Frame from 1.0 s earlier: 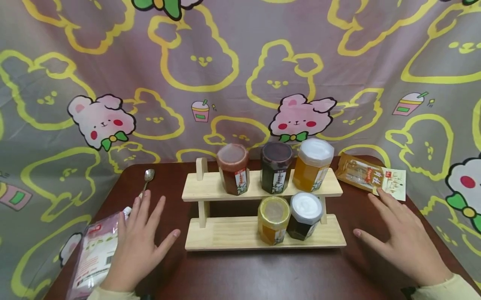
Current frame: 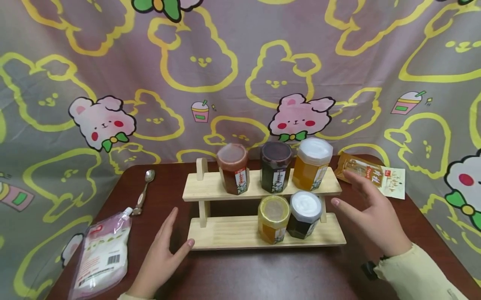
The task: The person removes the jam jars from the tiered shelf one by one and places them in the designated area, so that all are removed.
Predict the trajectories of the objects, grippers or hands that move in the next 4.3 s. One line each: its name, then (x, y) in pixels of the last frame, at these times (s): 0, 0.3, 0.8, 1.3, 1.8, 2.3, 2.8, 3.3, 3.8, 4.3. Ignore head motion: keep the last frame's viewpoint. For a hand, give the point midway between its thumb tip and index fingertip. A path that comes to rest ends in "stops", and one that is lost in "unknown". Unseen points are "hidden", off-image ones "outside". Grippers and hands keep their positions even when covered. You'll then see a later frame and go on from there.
orange jam jar with white lid: (312, 164) (312, 164) (312, 164) (312, 164) (314, 164) (321, 167) (333, 170) (349, 172) (370, 175) (379, 180)
left hand: (185, 224) (191, 227) (200, 229) stops
right hand: (338, 185) (329, 178) (316, 168) (308, 166) (310, 165) (317, 169) (328, 172) (346, 176) (366, 180) (376, 182)

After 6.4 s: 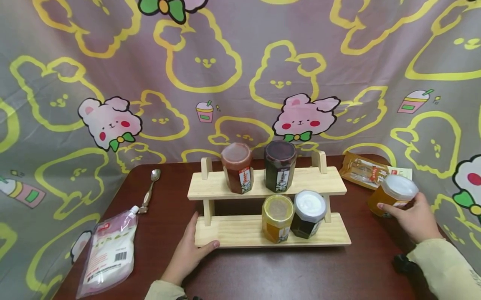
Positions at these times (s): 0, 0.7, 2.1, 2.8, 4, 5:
right hand: (389, 197) (399, 195) (392, 190) (398, 188) (406, 165) (370, 166)

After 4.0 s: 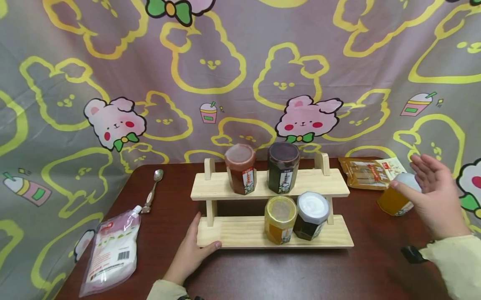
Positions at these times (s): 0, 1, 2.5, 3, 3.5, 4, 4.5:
right hand: (409, 168) (373, 168) (322, 169) (309, 167) (299, 162) (286, 156) (281, 155)

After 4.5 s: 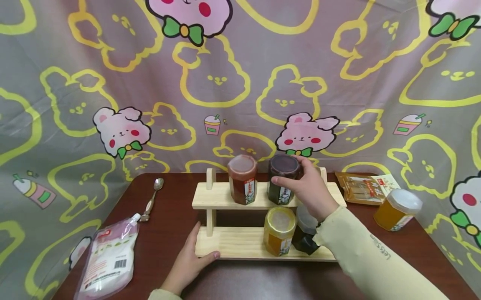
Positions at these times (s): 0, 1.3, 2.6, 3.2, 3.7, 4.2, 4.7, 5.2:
dark purple jam jar with dark lid: (284, 180) (303, 179) (328, 179) (341, 184) (352, 188) (362, 196) (375, 203) (379, 215)
right hand: (281, 167) (300, 163) (328, 164) (342, 169) (351, 176) (366, 183) (380, 189) (384, 203)

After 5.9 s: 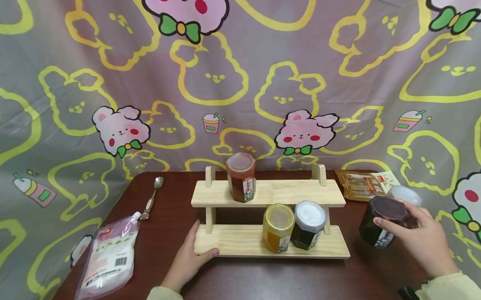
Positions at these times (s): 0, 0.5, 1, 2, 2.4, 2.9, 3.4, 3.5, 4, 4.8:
dark purple jam jar with dark lid: (384, 223) (386, 231) (391, 232) (394, 231) (404, 232) (413, 233) (416, 232) (416, 232) (416, 232) (409, 235)
right hand: (386, 210) (393, 219) (397, 221) (396, 232) (403, 231) (411, 229) (415, 230) (416, 231) (417, 231) (447, 258)

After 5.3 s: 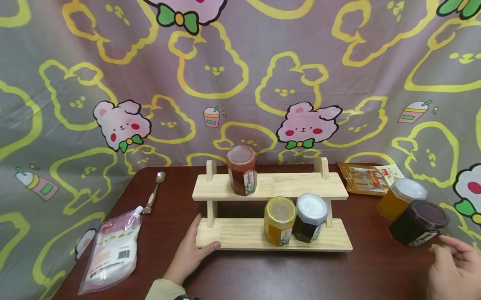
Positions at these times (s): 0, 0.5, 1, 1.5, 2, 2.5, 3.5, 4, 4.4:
right hand: (446, 242) (424, 220) (403, 207) (384, 193) (351, 189) (323, 185) (291, 180) (277, 176) (268, 171)

